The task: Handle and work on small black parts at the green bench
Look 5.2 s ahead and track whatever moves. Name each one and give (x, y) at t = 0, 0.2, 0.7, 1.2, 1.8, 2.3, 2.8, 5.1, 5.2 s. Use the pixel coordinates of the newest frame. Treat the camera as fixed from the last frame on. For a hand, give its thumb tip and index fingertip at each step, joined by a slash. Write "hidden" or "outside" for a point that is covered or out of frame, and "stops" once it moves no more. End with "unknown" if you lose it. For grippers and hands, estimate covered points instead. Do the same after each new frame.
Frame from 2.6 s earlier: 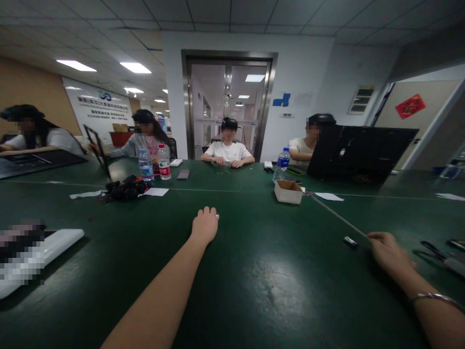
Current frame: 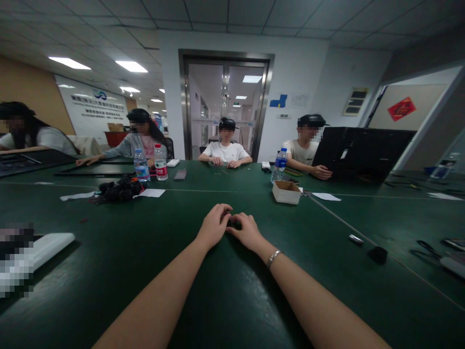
left hand: (228, 214)/(233, 210) (229, 214)/(230, 210) (229, 215)/(225, 212) (229, 213)/(224, 216) (228, 209)/(222, 219) (224, 207)/(220, 223) (224, 209)/(221, 221) (257, 207)/(261, 206) (236, 205)/(237, 202)

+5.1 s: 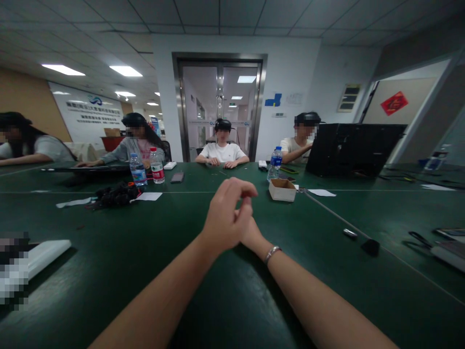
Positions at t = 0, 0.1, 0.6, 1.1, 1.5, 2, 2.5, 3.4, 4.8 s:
left hand: (246, 206)/(251, 205) (230, 205)/(230, 202) (224, 218)/(224, 221) (223, 219)/(223, 218) (223, 218)/(223, 222) (223, 218)/(223, 221) (221, 214)/(222, 222) (222, 215)/(223, 220) (223, 218)/(224, 217)

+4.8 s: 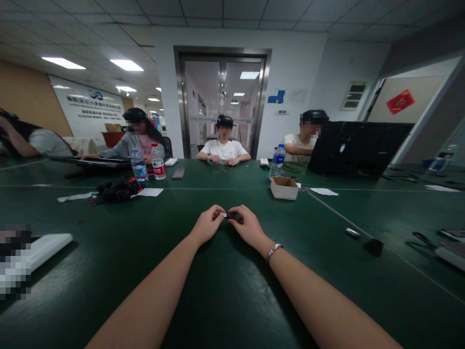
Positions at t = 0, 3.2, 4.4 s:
small black part with silver tip: (232, 215) (87, 235) (80, 240)
small black and silver part: (352, 233) (227, 224) (233, 218)
left hand: (224, 214)/(226, 214) (94, 235)/(85, 241) (230, 218)/(228, 213)
right hand: (231, 220)/(228, 214) (224, 227)/(227, 225) (233, 224)/(235, 218)

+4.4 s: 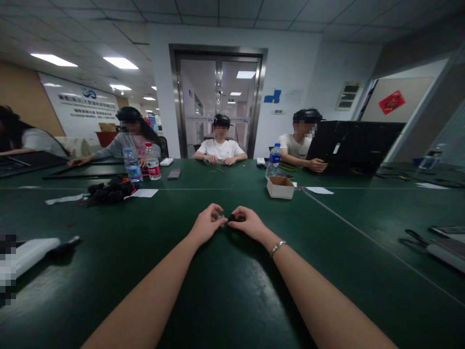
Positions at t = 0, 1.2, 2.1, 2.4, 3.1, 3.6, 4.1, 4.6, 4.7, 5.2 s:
left hand: (226, 219)/(224, 214) (224, 215)/(225, 218) (223, 209)/(222, 222) (222, 207)/(222, 221) (219, 205)/(221, 222) (223, 210)/(224, 218) (226, 215)/(226, 214) (225, 214)/(224, 210) (223, 211)/(224, 214) (224, 214)/(226, 213)

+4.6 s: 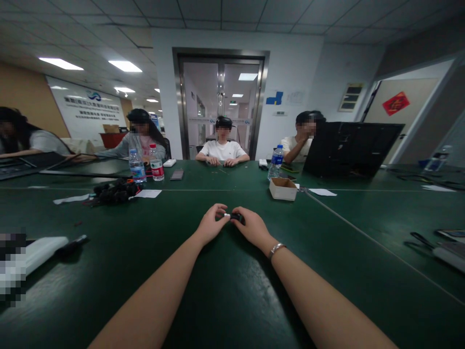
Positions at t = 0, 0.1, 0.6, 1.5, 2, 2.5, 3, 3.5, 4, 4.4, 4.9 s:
small black and silver part: (232, 216) (231, 216) (233, 216) (233, 216) (231, 216) (230, 218) (232, 217) (232, 217) (232, 216) (231, 221) (291, 211)
left hand: (228, 215)/(228, 211) (226, 212)/(227, 216) (228, 216)/(229, 214) (228, 217)/(229, 215) (227, 212)/(227, 219) (227, 212)/(227, 222) (227, 213)/(225, 223) (227, 212)/(226, 221) (227, 211)/(226, 219) (228, 216)/(229, 224) (141, 225)/(137, 217)
right hand: (233, 221)/(232, 215) (233, 221)/(231, 216) (233, 221)/(231, 216) (233, 221)/(231, 215) (233, 221)/(231, 215) (232, 222)/(230, 216) (233, 222)/(230, 216) (232, 222)/(230, 216) (233, 222)/(231, 217) (228, 227)/(229, 222) (289, 211)/(287, 215)

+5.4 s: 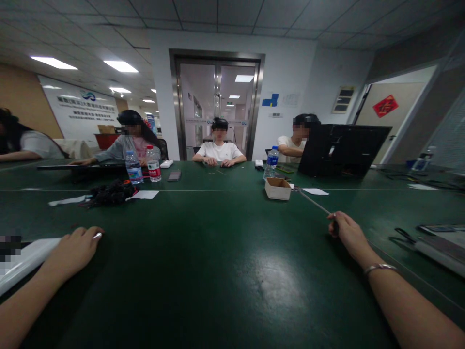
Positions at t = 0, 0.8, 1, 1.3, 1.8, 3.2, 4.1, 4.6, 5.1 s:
small black part with silver tip: (85, 240) (99, 235) (106, 234) (173, 222) (223, 216) hidden hidden hidden (223, 208)
small black and silver part: (335, 223) (335, 223) hidden hidden hidden hidden (358, 240) stops

